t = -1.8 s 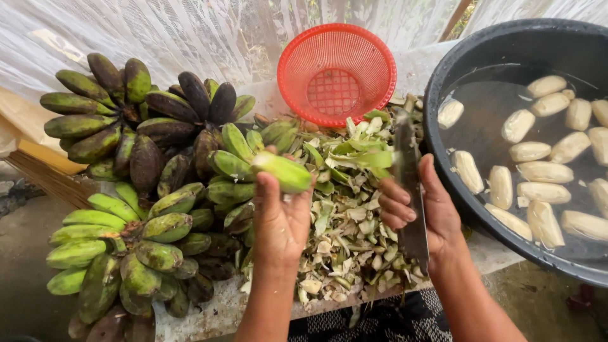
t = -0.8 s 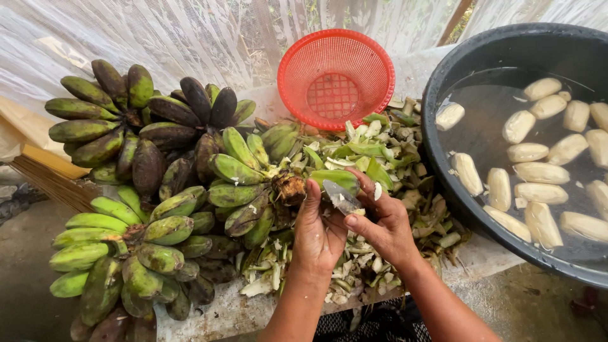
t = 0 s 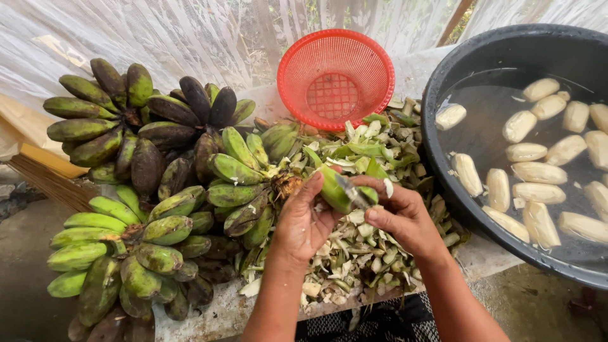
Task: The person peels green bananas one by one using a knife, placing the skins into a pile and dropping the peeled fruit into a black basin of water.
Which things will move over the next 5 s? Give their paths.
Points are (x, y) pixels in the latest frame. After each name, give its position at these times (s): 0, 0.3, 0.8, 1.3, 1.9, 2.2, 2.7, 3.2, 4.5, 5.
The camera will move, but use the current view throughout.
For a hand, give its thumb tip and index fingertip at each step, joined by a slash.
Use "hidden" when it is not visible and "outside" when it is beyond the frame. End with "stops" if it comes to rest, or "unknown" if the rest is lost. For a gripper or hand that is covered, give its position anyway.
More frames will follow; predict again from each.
short green banana: (334, 189) (322, 198) (328, 181) (329, 190) (325, 184) (327, 186) (333, 193) (326, 178) stops
steel knife: (356, 196) (418, 176) (347, 214) (347, 203) (347, 221) (347, 221) (363, 201) (347, 203) (346, 192) (354, 194)
left hand: (314, 176)/(334, 172) (304, 182)/(331, 174) (304, 170)/(325, 155) (311, 183)/(329, 165) (298, 174)/(321, 161) (304, 177)/(326, 164) (311, 184)/(325, 165) (311, 182)/(324, 160) (328, 188)/(330, 165) (322, 185)/(323, 164)
right hand: (369, 214)/(356, 187) (422, 171)/(415, 128) (347, 235)/(348, 180) (352, 223)/(347, 192) (348, 241)/(345, 182) (347, 241)/(342, 189) (364, 207)/(354, 190) (348, 222)/(351, 163) (351, 209)/(342, 170) (356, 203)/(344, 160)

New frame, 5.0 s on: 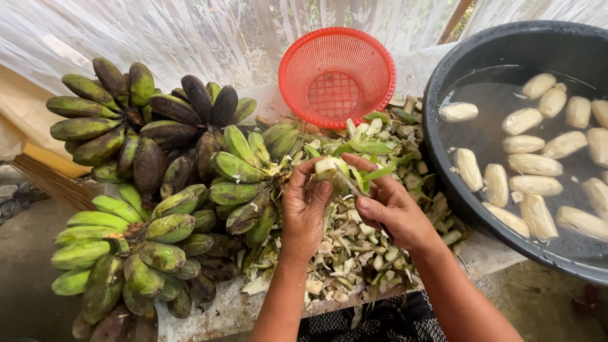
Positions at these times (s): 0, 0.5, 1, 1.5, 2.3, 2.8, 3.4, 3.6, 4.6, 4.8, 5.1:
short green banana: (332, 172) (337, 176) (328, 181) (327, 169) (335, 179) (325, 167) (329, 174) (336, 177) (320, 169) (321, 169) (342, 183)
steel knife: (357, 192) (358, 190) (397, 189) (342, 199) (384, 195) (343, 191) (354, 194) (368, 205) (349, 197) (348, 192) (382, 198)
left hand: (325, 183)/(326, 161) (332, 186)/(333, 165) (315, 191)/(320, 167) (312, 173)/(313, 158) (316, 180)/(327, 156) (322, 178)/(315, 146) (332, 187)/(325, 157) (336, 190)/(325, 160) (309, 176)/(315, 146) (314, 180)/(313, 147) (336, 195)/(330, 159)
right hand: (359, 201)/(347, 158) (365, 196)/(353, 174) (403, 154)/(375, 138) (340, 219)/(344, 159) (387, 167)/(359, 159) (344, 208)/(339, 160) (352, 202)/(342, 174) (369, 185)/(351, 168) (350, 212)/(342, 179) (355, 205)/(346, 179) (379, 165)/(369, 158)

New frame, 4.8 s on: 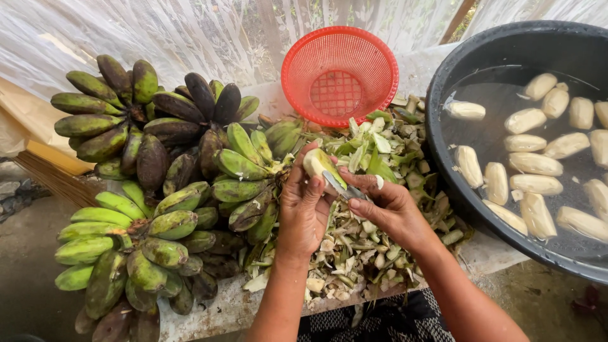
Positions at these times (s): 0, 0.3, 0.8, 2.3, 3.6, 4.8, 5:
short green banana: (321, 169) (343, 182) (329, 169) (324, 170) (326, 173) (344, 195) (335, 193)
steel knife: (349, 192) (382, 198) (349, 192) (349, 195) (346, 205) (377, 163) (396, 158)
left hand: (314, 180)/(314, 147) (336, 195)/(330, 158) (330, 184)/(322, 152) (309, 175)/(309, 143) (315, 174)/(314, 150) (331, 189)/(340, 165) (324, 189)/(333, 165)
right hand: (355, 205)/(347, 179) (380, 165)/(369, 158) (352, 201)/(347, 163) (350, 210)/(355, 160) (346, 223)/(345, 175) (381, 176)/(377, 153) (393, 159)/(400, 136)

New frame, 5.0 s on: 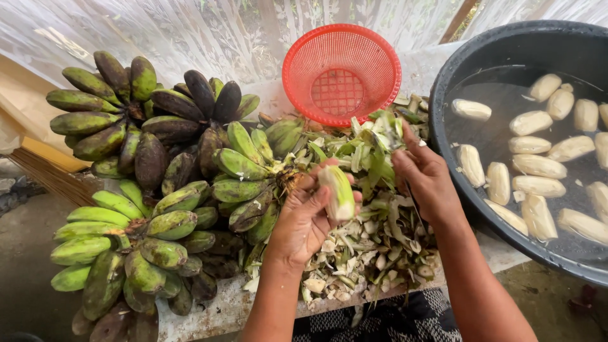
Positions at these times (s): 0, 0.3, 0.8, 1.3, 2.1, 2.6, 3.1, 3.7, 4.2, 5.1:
short green banana: (337, 192) (328, 170) (334, 178) (332, 183) (327, 174) (332, 183) (331, 174) (336, 179) (340, 172) (326, 173)
steel knife: (398, 157) (347, 201) (358, 189) (397, 192) (350, 196) (365, 219) (351, 199) (370, 212) (372, 208) (351, 198)
left hand: (325, 188)/(335, 163) (318, 175)/(319, 150) (328, 183)/(323, 155) (322, 187)/(318, 157) (319, 177)/(318, 157) (323, 183)/(319, 162) (330, 184)/(327, 158) (343, 189)/(331, 165) (327, 177)/(333, 162) (320, 181)/(319, 163)
right hand: (394, 157)/(402, 135) (348, 218)/(351, 161) (354, 201)/(349, 168) (401, 166)/(385, 149) (351, 214)/(349, 174) (367, 203)/(358, 192) (353, 215)/(349, 176) (372, 195)/(363, 184) (376, 196)/(369, 176) (353, 218)/(350, 172)

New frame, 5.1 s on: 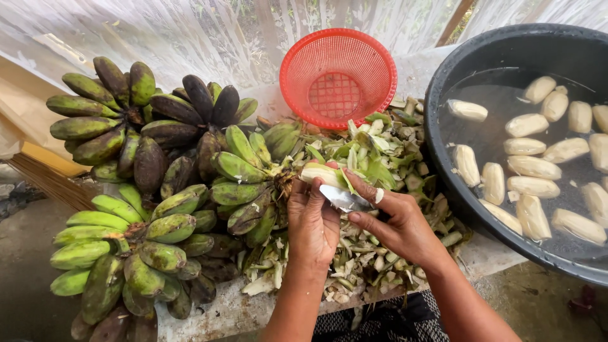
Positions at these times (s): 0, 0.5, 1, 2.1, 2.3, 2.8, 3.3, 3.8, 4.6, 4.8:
short green banana: (323, 176) (331, 183) (328, 179) (334, 182) (335, 181) (339, 185) (346, 194) (345, 200) (327, 183) (333, 186)
steel knife: (349, 200) (396, 201) (353, 206) (366, 199) (389, 200) (394, 206) (363, 209) (362, 210) (353, 212) (345, 218)
left hand: (317, 183)/(316, 166) (318, 187)/(326, 158) (319, 190)/(318, 159) (316, 184)/(322, 166) (315, 183)/(324, 167) (317, 185)/(328, 165) (329, 188)/(343, 171) (327, 191)/(344, 176) (317, 176)/(329, 157) (317, 177)/(334, 164)
right hand: (351, 220)/(348, 174) (399, 177)/(391, 188) (358, 223)/(350, 193) (367, 213)/(364, 202) (386, 198)/(375, 189) (393, 186)/(388, 204) (365, 224)/(358, 178) (365, 227)/(363, 164) (353, 229)/(354, 176) (349, 235)/(347, 181)

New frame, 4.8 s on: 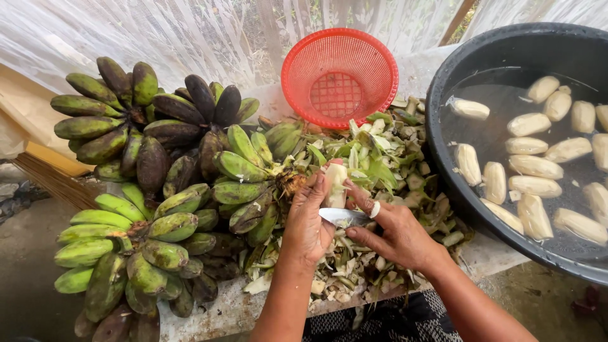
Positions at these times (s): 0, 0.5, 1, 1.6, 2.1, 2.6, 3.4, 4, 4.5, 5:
short green banana: (334, 186) (335, 186) (337, 201) (341, 205) (346, 199) (349, 204) (344, 194) (341, 193) (343, 196) (332, 194)
steel knife: (347, 218) (341, 209) (409, 206) (361, 196) (356, 216) (368, 190) (361, 227) (348, 216) (355, 199) (381, 214)
left hand: (319, 177)/(336, 164) (316, 180)/(333, 168) (323, 186)/(343, 174) (327, 190)/(347, 179) (333, 194)/(346, 172) (338, 200)/(347, 179) (328, 198)/(342, 165) (326, 197)/(334, 165) (331, 204)/(336, 169) (316, 182)/(333, 161)
right hand: (350, 234)/(348, 181) (353, 227)/(341, 198) (405, 171)/(385, 146) (365, 212)/(358, 176) (358, 235)/(357, 178) (375, 206)/(364, 177) (360, 246)/(354, 189) (360, 235)/(348, 201) (367, 222)/(355, 189) (381, 197)/(370, 206)

